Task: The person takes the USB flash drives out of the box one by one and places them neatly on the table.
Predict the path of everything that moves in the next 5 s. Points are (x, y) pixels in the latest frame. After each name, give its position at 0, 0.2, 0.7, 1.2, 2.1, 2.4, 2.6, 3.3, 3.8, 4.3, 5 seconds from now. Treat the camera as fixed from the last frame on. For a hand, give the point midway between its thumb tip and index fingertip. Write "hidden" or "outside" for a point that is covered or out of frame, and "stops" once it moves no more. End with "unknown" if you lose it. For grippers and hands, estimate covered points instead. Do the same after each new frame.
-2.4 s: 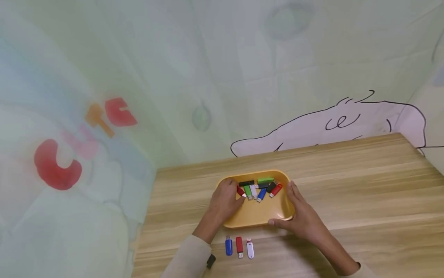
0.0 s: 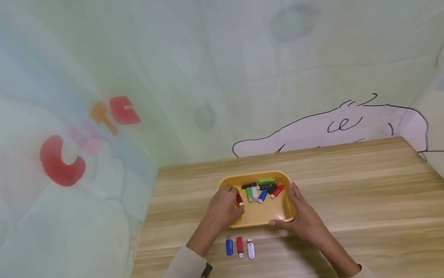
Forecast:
dark red USB flash drive: (239, 199) (241, 200) (246, 204) (252, 210) (256, 223) (260, 228) (262, 233) (264, 242) (263, 244) (262, 245) (260, 246)
left hand: (233, 201) (234, 202) (238, 205) (244, 210) (249, 225) (253, 228) (255, 231) (257, 242) (256, 244) (255, 245) (253, 248)

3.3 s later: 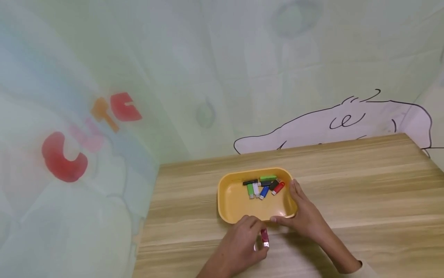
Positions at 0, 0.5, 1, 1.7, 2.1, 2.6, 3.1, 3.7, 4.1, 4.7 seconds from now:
left hand: (258, 239) (257, 240) (256, 241) (254, 244) (252, 248) (253, 247) (253, 244) (256, 243) (254, 236) (244, 213)

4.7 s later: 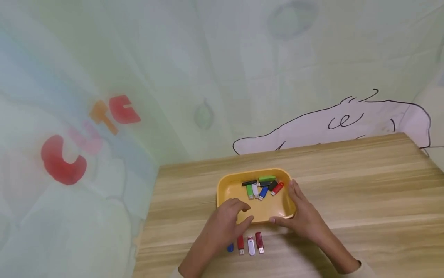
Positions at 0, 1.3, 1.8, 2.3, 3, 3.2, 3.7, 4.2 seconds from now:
blue USB flash drive: (263, 193) (263, 193) (263, 193) (264, 194) (262, 196) (262, 198) (261, 200) (261, 202)
left hand: (243, 214) (250, 192) (256, 191) (259, 191) (259, 193) (258, 196) (256, 199) (256, 203)

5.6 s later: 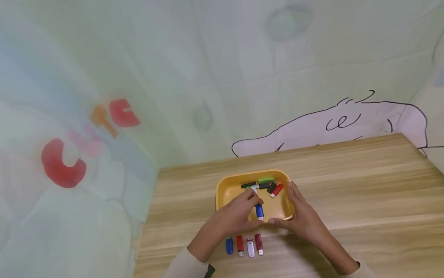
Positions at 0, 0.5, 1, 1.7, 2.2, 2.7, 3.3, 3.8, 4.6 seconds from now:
blue USB flash drive: (259, 212) (262, 221) (267, 231) (270, 240) (270, 245) (272, 247) stops
left hand: (254, 212) (257, 220) (263, 231) (265, 238) (265, 243) (267, 244) (265, 247) stops

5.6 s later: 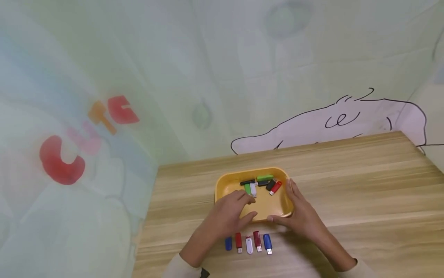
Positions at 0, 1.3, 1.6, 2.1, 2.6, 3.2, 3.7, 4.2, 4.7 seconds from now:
white USB flash drive: (253, 189) (253, 191) (253, 193) (254, 197) (254, 200) (254, 199) (254, 200) (257, 205) (259, 211)
left hand: (247, 208) (244, 193) (246, 194) (246, 197) (247, 198) (248, 197) (248, 198) (251, 202) (252, 208)

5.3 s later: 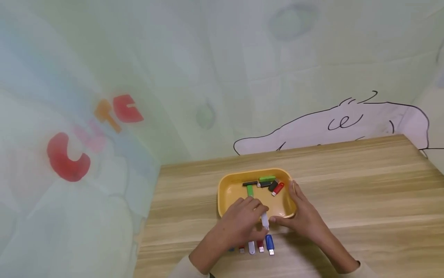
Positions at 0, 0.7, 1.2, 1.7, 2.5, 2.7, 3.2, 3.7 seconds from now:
white USB flash drive: (265, 221) (270, 234) (275, 241) (280, 244) (283, 248) stops
left hand: (259, 218) (265, 232) (268, 238) (273, 242) (274, 245) stops

